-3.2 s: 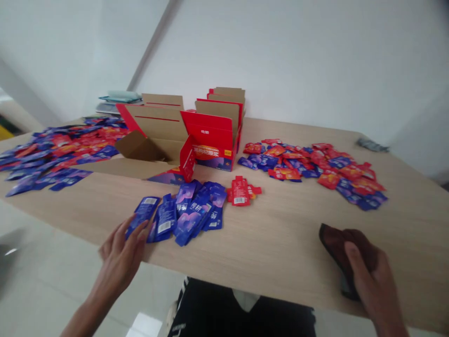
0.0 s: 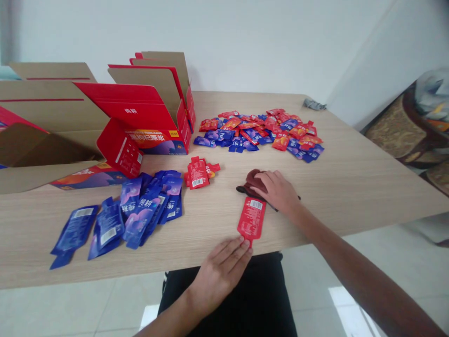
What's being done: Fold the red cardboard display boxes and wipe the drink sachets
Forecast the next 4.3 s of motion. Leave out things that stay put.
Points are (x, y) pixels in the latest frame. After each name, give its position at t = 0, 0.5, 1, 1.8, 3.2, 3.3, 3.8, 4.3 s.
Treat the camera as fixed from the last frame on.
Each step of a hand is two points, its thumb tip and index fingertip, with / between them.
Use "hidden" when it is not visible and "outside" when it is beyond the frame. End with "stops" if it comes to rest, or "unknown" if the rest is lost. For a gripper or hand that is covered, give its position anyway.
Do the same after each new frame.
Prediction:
dark red-brown wiping cloth: (255, 183) (251, 197) (242, 220) (295, 200) (300, 199) (296, 200) (241, 207) (235, 226)
red drink sachet: (252, 218) (250, 224) (248, 243) (251, 223) (248, 214) (249, 216) (246, 231) (249, 203)
left hand: (243, 263)/(254, 252) (243, 262)/(254, 252) (242, 261)/(253, 252) (256, 265)/(260, 245) (268, 261)/(266, 236) (259, 258)/(259, 241) (247, 257)/(253, 245) (247, 258)/(251, 246)
right hand: (253, 188)/(256, 178) (250, 201)/(252, 191) (243, 231)/(242, 218) (297, 197)/(309, 188) (303, 195)/(314, 190) (300, 195)/(310, 188) (239, 215)/(241, 202) (239, 234)/(240, 219)

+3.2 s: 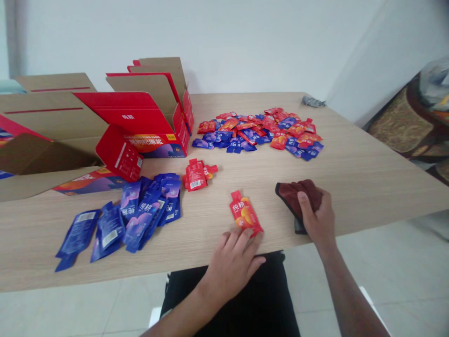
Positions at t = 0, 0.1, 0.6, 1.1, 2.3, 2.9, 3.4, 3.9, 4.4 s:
dark red-brown wiping cloth: (297, 198) (293, 199) (238, 208) (232, 227) (270, 180) (290, 194) stops
red drink sachet: (246, 214) (246, 217) (243, 232) (246, 204) (244, 218) (243, 240) (194, 162) (195, 170) (193, 169)
left hand: (265, 261)/(263, 237) (257, 259)/(257, 242) (244, 258)/(250, 245) (245, 259)/(249, 247) (260, 268)/(251, 237) (239, 266)/(248, 250) (190, 174)/(199, 163) (201, 182)/(201, 170) (239, 161)/(237, 164)
right hand: (300, 194)/(312, 188) (296, 194)/(307, 187) (236, 216)/(238, 202) (236, 235)/(237, 220) (270, 180)/(280, 169) (290, 188)/(303, 183) (290, 189)/(302, 184) (290, 189)/(301, 184) (294, 186)/(299, 184)

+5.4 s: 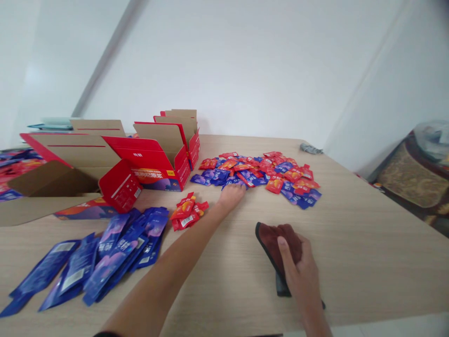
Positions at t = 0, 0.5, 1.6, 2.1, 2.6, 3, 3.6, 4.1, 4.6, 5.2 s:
dark red-brown wiping cloth: (277, 248) (288, 244) (245, 234) (245, 236) (241, 256) (228, 279) (241, 263) (277, 240) (305, 270) (301, 267)
blue drink sachet: (234, 183) (242, 244) (240, 281) (240, 283) (239, 293) (243, 308) (238, 295) (239, 272) (245, 276) (236, 256)
left hand: (245, 197)/(244, 190) (235, 261)/(244, 250) outside/(247, 324) outside/(247, 323) outside/(247, 323) outside/(247, 324) outside/(245, 324) (253, 333)/(251, 298) (263, 316)/(246, 267) (228, 268)/(235, 246)
right hand: (282, 239)/(289, 234) (292, 239)/(303, 235) (244, 241)/(250, 228) (244, 244)/(248, 233) (240, 263)/(243, 248) (234, 281)/(239, 261) (241, 269)/(247, 252) (273, 238)/(288, 226) (306, 266)/(324, 261) (306, 264)/(319, 256)

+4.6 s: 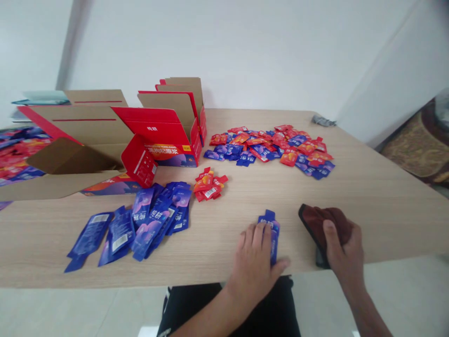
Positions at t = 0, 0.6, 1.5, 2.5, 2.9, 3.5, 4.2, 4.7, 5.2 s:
dark red-brown wiping cloth: (322, 227) (319, 225) (255, 228) (277, 204) (243, 231) (303, 201) (316, 217) stops
blue drink sachet: (270, 234) (261, 219) (275, 215) (262, 232) (271, 217) (261, 232) (266, 212) (200, 174) (213, 182)
left hand: (289, 261)/(271, 227) (255, 229)/(260, 211) (255, 278)/(261, 261) (257, 277)/(261, 261) (257, 277)/(260, 261) (271, 288)/(265, 255) (251, 221)/(258, 214) (198, 185)/(209, 176) (204, 192)/(209, 181)
right hand: (326, 224)/(338, 220) (326, 222)/(336, 217) (259, 233)/(265, 219) (274, 205)/(280, 196) (245, 233)/(250, 221) (303, 200)/(319, 189) (317, 210)/(334, 209) (316, 210)/(330, 208) (317, 209)/(330, 207)

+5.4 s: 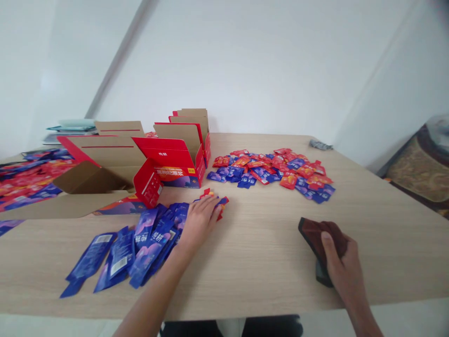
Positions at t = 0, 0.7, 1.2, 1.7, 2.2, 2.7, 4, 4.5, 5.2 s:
blue drink sachet: (220, 202) (203, 198) (203, 198) (203, 198) (203, 198) (203, 198) (188, 192) (163, 227) (167, 224)
blue drink sachet: hidden hidden (233, 169) (241, 167) (264, 272) (263, 277) (261, 276) (261, 276) (263, 268)
left hand: (220, 209)/(223, 202) (245, 176)/(243, 168) (241, 177)/(236, 171) (243, 169)/(242, 166) (273, 238)/(278, 239) (270, 241)/(271, 236) (183, 190)/(188, 180) (154, 255)/(170, 245) outside/(274, 306)

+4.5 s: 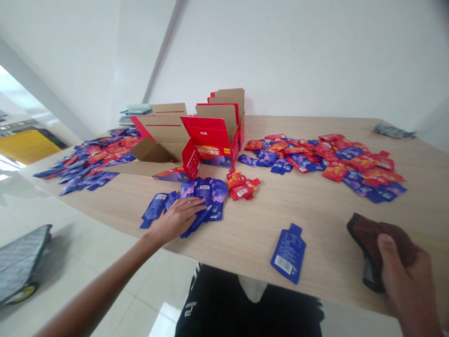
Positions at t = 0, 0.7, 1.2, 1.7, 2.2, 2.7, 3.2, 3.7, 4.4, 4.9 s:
dark red-brown wiping cloth: hidden (378, 244) (286, 250) (305, 218) (300, 211) (298, 217) (358, 246) (356, 244) (306, 239) (314, 210)
blue drink sachet: (288, 254) (291, 247) (299, 232) (288, 253) (288, 251) (288, 251) (296, 243) (291, 241) (286, 252) (292, 245)
left hand: (196, 214)/(208, 209) (295, 308)/(300, 279) (280, 292)/(292, 281) (278, 287)/(290, 280) (279, 287)/(290, 280) (287, 292)/(292, 279) (317, 264)/(299, 236) (290, 236)/(295, 220) (278, 283)/(293, 275) (284, 281)/(293, 274)

